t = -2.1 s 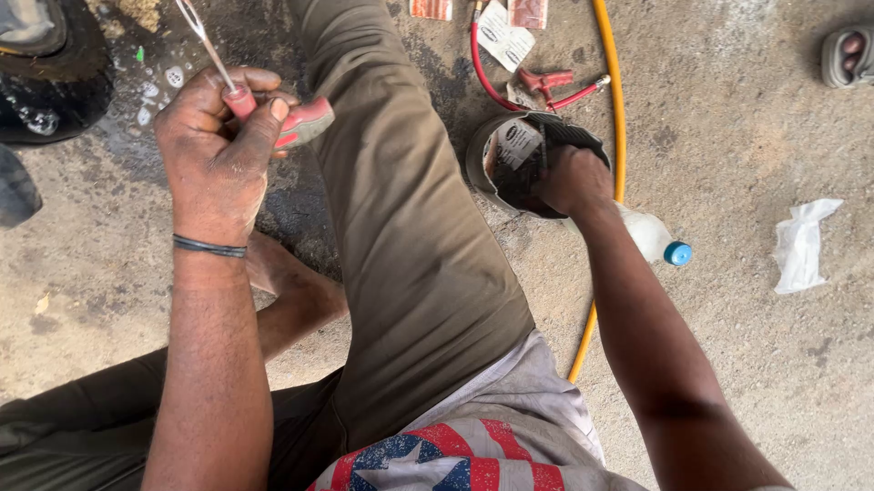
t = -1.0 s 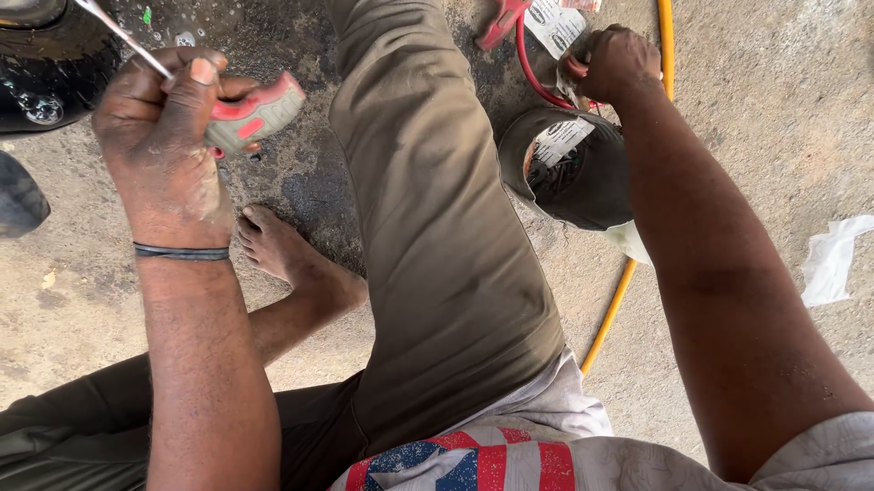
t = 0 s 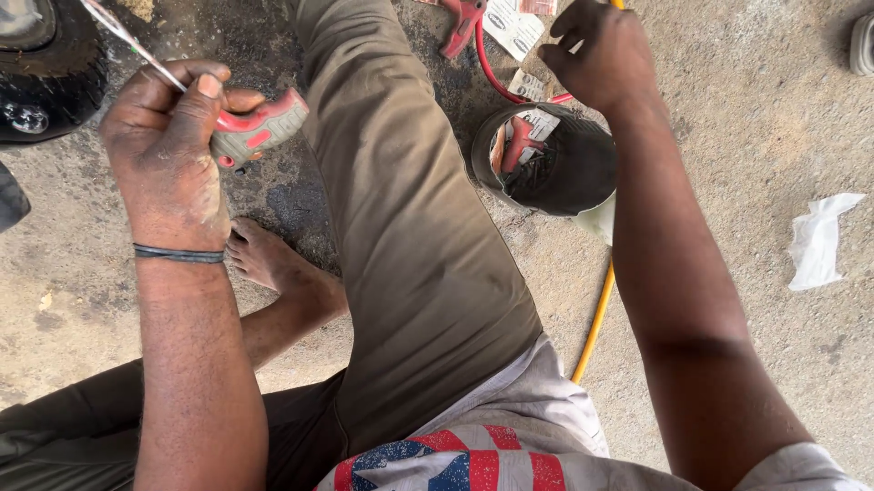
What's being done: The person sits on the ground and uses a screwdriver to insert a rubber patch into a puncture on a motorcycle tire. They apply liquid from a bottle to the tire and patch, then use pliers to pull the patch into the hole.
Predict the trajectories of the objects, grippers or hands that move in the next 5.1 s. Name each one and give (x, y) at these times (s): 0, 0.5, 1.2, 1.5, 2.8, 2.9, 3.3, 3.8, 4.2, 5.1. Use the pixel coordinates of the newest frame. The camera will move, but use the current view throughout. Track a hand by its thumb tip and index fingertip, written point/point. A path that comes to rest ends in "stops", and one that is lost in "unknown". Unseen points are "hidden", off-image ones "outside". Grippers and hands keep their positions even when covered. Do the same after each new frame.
plug insertion needle with red and grey handle: (232, 125) (292, 154) (284, 140) (283, 141) (278, 146) (278, 143) (283, 138) (281, 155) (382, 216) (343, 170)
orange tire plug pack in clear wrap: (538, 7) (538, 7) (538, 7) (538, 7) hidden hidden (545, 160) (530, 150) (502, 117) (336, 52)
striped tire plug pack with printed back: hidden (531, 27) (577, 108) hidden (544, 159) stops
brown tire plug pack with white label: (512, 26) (512, 26) (512, 26) (512, 26) hidden hidden (550, 150) hidden hidden (533, 144)
left hand: (207, 84)/(214, 78) (280, 107)/(283, 101) (274, 94)/(279, 88) (273, 96)/(280, 90) (265, 98)/(270, 93) (267, 97)/(273, 93) (269, 97)/(276, 86) (274, 111)/(283, 93) (406, 156)/(405, 136) (336, 76)/(347, 85)
right hand: (547, 52)/(562, 34) (552, 18)/(533, 5) (597, 112)/(596, 86) (559, 157)/(551, 142) unknown

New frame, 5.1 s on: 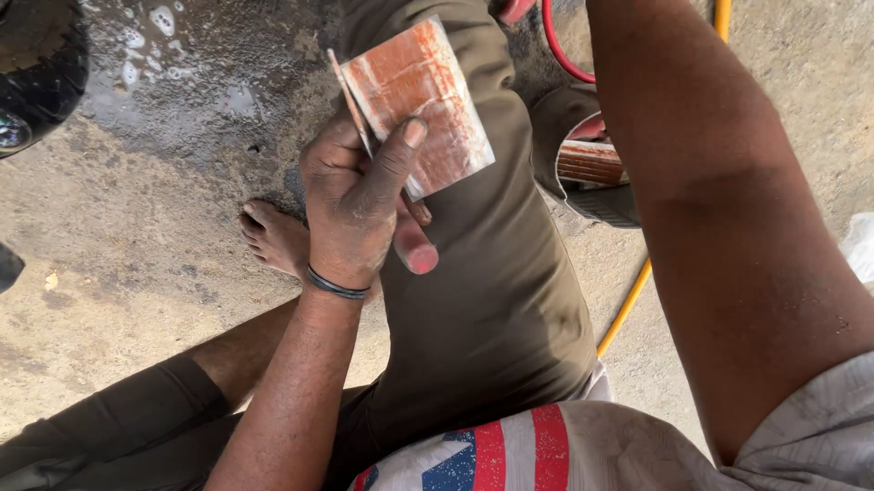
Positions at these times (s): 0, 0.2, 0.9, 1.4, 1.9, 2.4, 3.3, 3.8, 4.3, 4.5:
plug insertion needle with red and grey handle: (406, 229) (392, 228) (392, 224) (390, 228) (391, 229) (390, 228) (382, 228) (385, 224) (401, 258) (351, 293)
orange tire plug pack in clear wrap: (417, 109) (413, 118) (401, 134) (400, 136) (401, 137) (400, 133) (392, 135) (389, 134) (372, 151) (259, 183)
brown tire plug pack with white label: (590, 164) (590, 164) (590, 164) (614, 190) (577, 186) (582, 174) (573, 194) (609, 196) (578, 228) (578, 228)
small orange tire plug pack: hidden hidden (562, 118) (547, 166) stops
left hand: (408, 128)/(413, 130) (402, 129)/(405, 137) (394, 144)/(394, 136) (393, 142)/(394, 135) (393, 145)/(394, 143) (394, 141)/(394, 138) (383, 143)/(388, 141) (385, 143)/(390, 138) (375, 183)/(381, 165) (266, 204)/(266, 173)
right hand: (585, 27)/(598, 32) (660, 27)/(675, 35) (580, 139)/(573, 135) (571, 228)/(564, 208) (586, 200)/(597, 171) (612, 167)/(619, 172) (618, 186)/(614, 180) (640, 209)/(636, 201) (408, 306)/(421, 265) (375, 310)/(368, 276)

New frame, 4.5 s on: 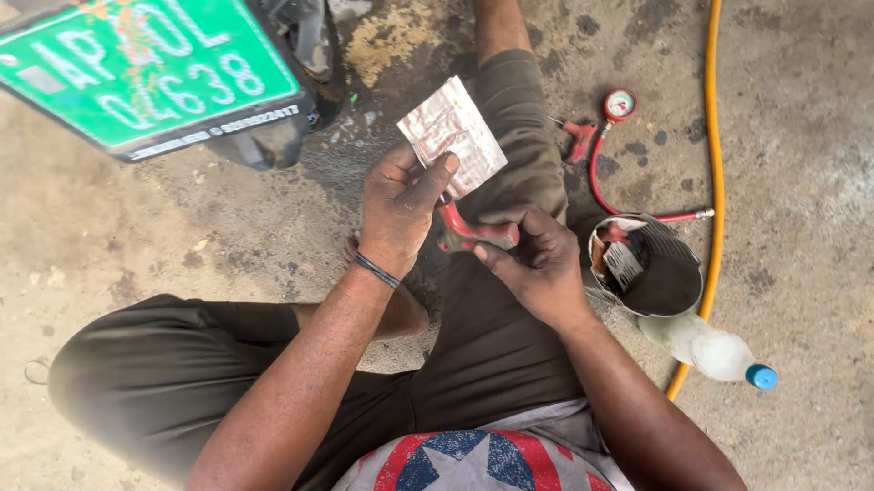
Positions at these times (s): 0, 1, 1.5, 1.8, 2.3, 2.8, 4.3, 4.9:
plug insertion needle with red and grey handle: (467, 232) (474, 151) (469, 183) (462, 169) (449, 190) (454, 181) (463, 183) (465, 180)
orange tire plug pack in clear wrap: (452, 138) (371, 201) (392, 206) (392, 187) (366, 207) (350, 196) (332, 171) (320, 155)
left hand: (445, 154)/(451, 140) (368, 215)/(360, 217) (391, 219)/(381, 211) (379, 216)/(374, 188) (371, 203)/(382, 191) (369, 199)/(372, 184) (329, 175)/(317, 169) (324, 157)/(313, 148)
right hand: (476, 252)/(484, 221) (470, 195)/(480, 146) (438, 207)/(438, 180) (438, 191)/(445, 180) (418, 210)/(418, 193) (424, 207)/(419, 164) (430, 194)/(434, 193) (430, 192)/(433, 190)

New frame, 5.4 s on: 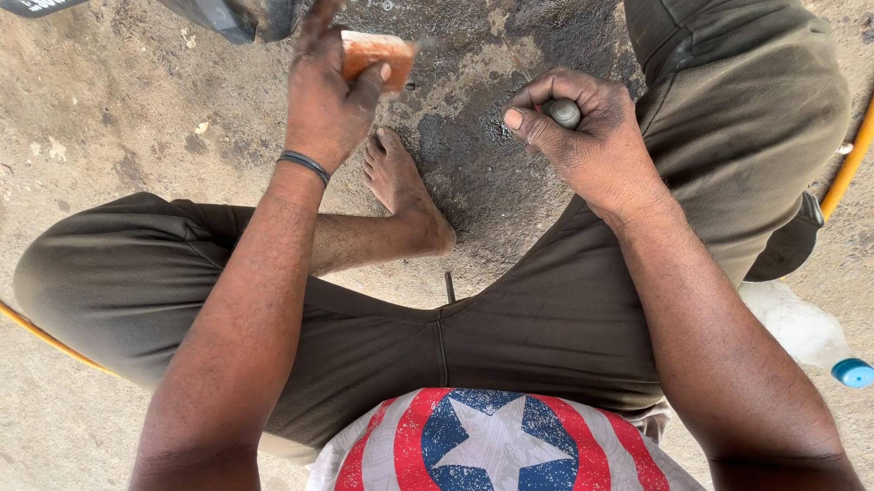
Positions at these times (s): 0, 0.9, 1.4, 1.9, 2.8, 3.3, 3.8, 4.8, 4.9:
plug insertion needle with red and grey handle: (560, 112) (569, 108) (561, 108) (559, 101) (530, 150) (540, 143) (574, 112) (544, 108) (541, 114)
orange tire plug pack in clear wrap: (376, 61) (362, 50) (450, 116) (447, 82) (373, 58) (396, 71) (417, 67) (445, 85) (444, 88)
left hand: (379, 70)/(363, 50) (357, 63)/(341, 49) (448, 120)/(448, 89) (461, 105)/(471, 85) (403, 77)/(414, 64) (432, 96)/(441, 83) (458, 113)/(465, 110) (474, 121)/(480, 121) (473, 120)/(478, 119)
right hand: (508, 120)/(512, 117) (514, 116)/(521, 116) (510, 130)/(513, 100) (512, 119)/(517, 81) (496, 169)/(486, 106) (509, 156)/(491, 107) (536, 125)/(544, 91) (496, 121)/(499, 82) (496, 119)/(500, 82)

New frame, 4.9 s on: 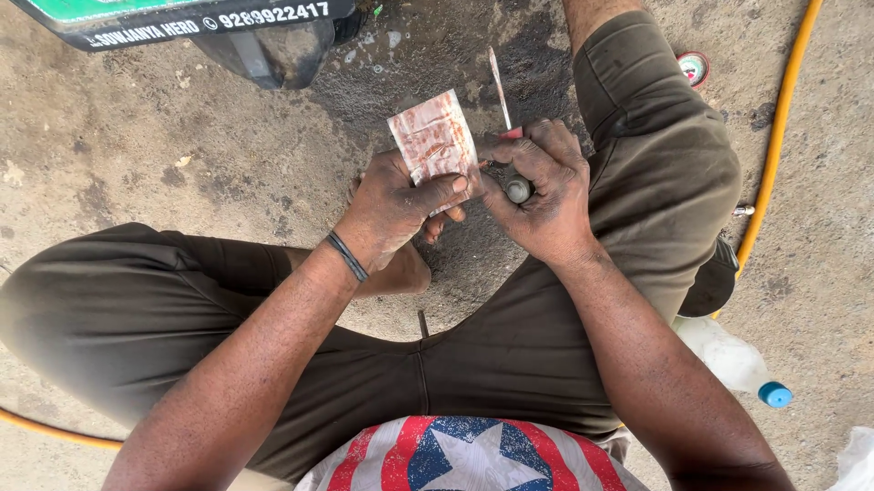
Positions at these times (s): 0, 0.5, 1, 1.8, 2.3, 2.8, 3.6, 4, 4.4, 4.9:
plug insertion needle with red and grey handle: (516, 177) (513, 164) (553, 116) (543, 137) (561, 111) (500, 138) (470, 175) (469, 183) (491, 141) (480, 165)
orange tire plug pack in clear wrap: (437, 150) (440, 144) (505, 186) hidden hidden hidden hidden hidden hidden hidden
single orange rubber plug strip: hidden hidden (502, 72) (491, 116) (496, 78) (477, 124) hidden hidden hidden hidden
left hand: (460, 178)/(463, 177) (462, 186)/(463, 189) (512, 243)/(511, 236) (697, 468)/(698, 450) (636, 407)/(629, 391) (477, 104)/(492, 103) (489, 139)/(505, 159) (497, 143)/(509, 160) (493, 155)/(490, 162) (502, 183)/(499, 175)
right hand: (479, 178)/(485, 150) (487, 159)/(496, 156) (531, 107)/(545, 101) (513, 132)/(526, 131) (524, 103)/(535, 106) (521, 142)/(522, 137) (518, 119)/(520, 98) (511, 119)/(506, 123) (511, 124)/(510, 125) (506, 133)/(503, 135)

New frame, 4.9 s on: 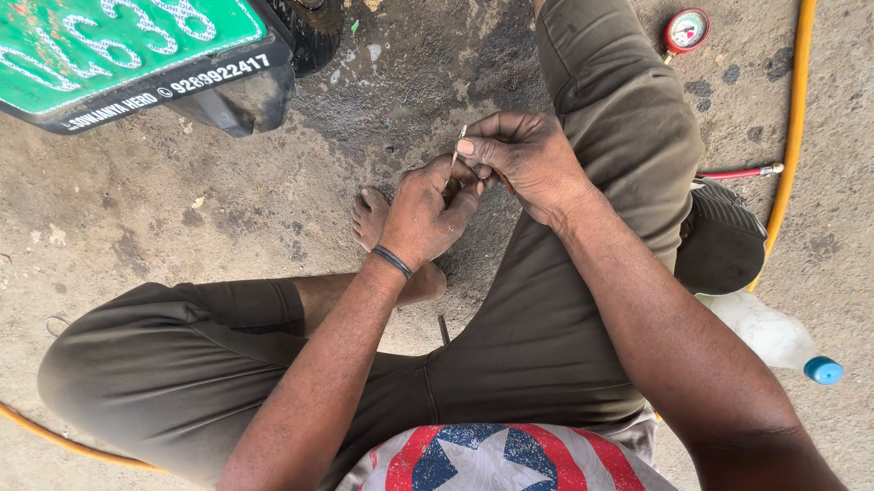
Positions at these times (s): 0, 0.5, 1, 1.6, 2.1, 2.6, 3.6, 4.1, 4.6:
plug insertion needle with red and grey handle: (451, 177) (466, 150) (460, 182) (468, 200) (436, 200) (451, 177) (464, 189) (440, 188) (438, 168)
single orange rubber plug strip: hidden hidden (496, 206) (509, 211) hidden hidden (493, 202) (430, 123) (411, 125)
left hand: (477, 191)/(472, 184) (445, 194)/(447, 186) (466, 209)/(458, 209) (487, 213)/(482, 218) (472, 202)/(470, 208) (466, 199)/(464, 200) (468, 227)/(461, 231) (469, 183)/(470, 194) (461, 176)/(465, 186)
right hand: (466, 143)/(466, 144) (464, 153)/(476, 162) (460, 161)/(477, 170) (463, 143)/(477, 154) (465, 166)/(469, 170) (464, 163)/(469, 165) (462, 159)/(473, 163) (468, 142)/(465, 135) (465, 149)/(461, 145)

